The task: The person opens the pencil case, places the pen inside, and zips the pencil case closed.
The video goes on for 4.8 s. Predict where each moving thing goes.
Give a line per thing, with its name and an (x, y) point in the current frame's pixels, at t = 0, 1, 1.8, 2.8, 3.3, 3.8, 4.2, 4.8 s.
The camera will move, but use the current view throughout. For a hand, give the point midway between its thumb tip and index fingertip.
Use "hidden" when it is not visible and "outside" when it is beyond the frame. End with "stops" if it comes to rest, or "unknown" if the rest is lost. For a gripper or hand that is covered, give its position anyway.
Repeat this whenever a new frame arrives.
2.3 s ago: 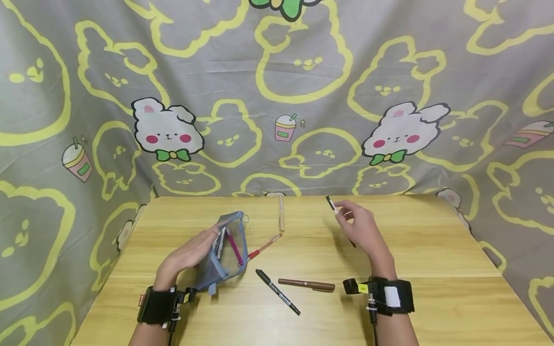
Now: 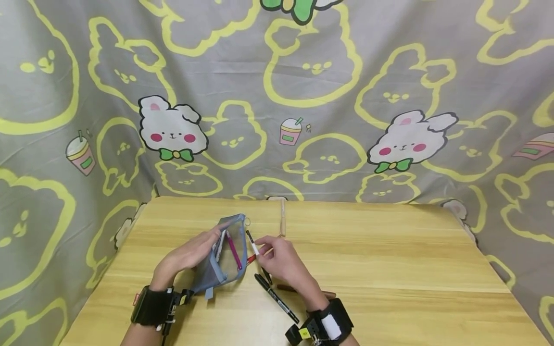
black and white pen: (258, 256) (221, 250) stops
cream-colored pen: (283, 217) (283, 217) (283, 217) (283, 205) (284, 215) (292, 217) (298, 217) (294, 225)
right hand: (262, 252) (255, 242) (298, 221) (286, 221) (292, 224) (298, 220) (304, 221) (300, 229)

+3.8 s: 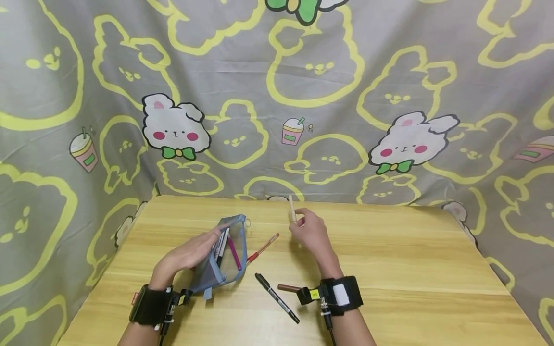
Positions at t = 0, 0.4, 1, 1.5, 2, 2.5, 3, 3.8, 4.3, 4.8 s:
cream-colored pen: (293, 216) (300, 217) (295, 224) (281, 238) (251, 247) hidden hidden hidden hidden hidden
red pen: (263, 247) (263, 247) (263, 247) (263, 247) (263, 247) (263, 247) (263, 247) (263, 247) (251, 254) (254, 257)
right hand: (300, 219) (305, 221) (302, 229) (288, 242) (259, 252) (245, 245) (276, 235) (268, 248) (261, 254) (265, 256)

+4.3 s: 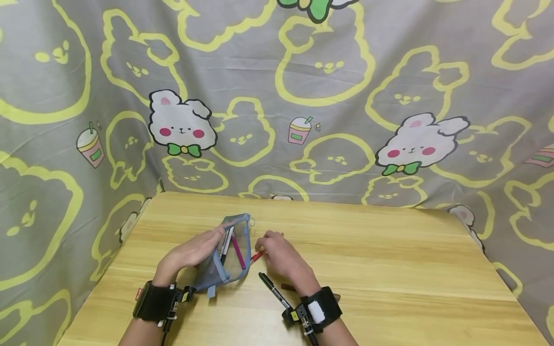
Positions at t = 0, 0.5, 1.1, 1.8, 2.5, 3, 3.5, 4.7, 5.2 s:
red pen: (260, 254) (261, 256) (282, 246) (279, 238) (254, 248) (244, 252) (231, 247) stops
right hand: (265, 253) (269, 255) (290, 248) (286, 242) (261, 254) (247, 249) (251, 240) (311, 287) (316, 289)

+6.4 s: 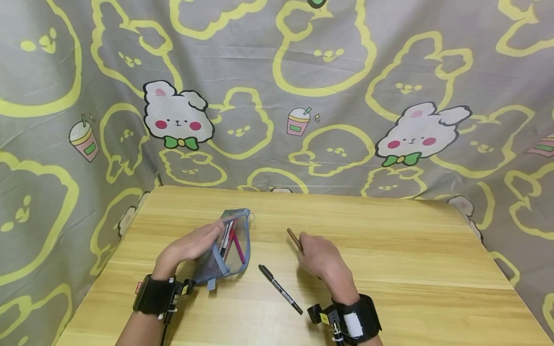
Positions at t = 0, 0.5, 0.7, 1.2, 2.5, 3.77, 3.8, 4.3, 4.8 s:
brown pen: (299, 246) (291, 244) (285, 244) (268, 246) (233, 250) stops
black marker: (280, 289) (280, 289) (280, 289) (280, 289) (280, 289) (280, 289) (280, 290) (269, 274) (274, 258)
right hand: (308, 255) (293, 245) (288, 244) (275, 248) (253, 241) (278, 280) (279, 282) (284, 280) (284, 267)

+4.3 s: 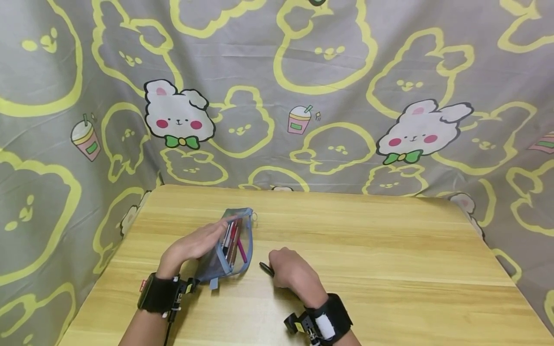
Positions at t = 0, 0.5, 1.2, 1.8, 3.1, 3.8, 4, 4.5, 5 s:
black marker: (271, 272) (276, 256) (273, 250) (252, 251) hidden hidden hidden hidden hidden
right hand: (286, 278) (286, 264) (275, 249) (256, 246) (263, 236) (265, 218) stops

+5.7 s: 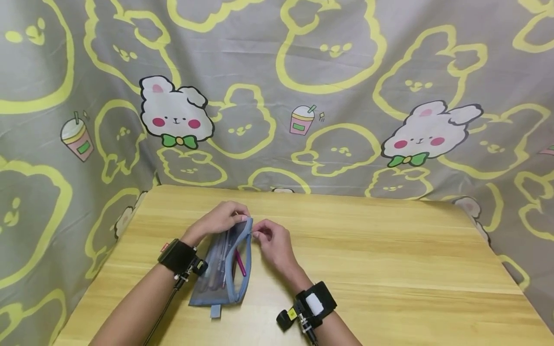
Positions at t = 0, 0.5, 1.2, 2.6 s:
right hand: (259, 233) (254, 251) (251, 274) (252, 308)

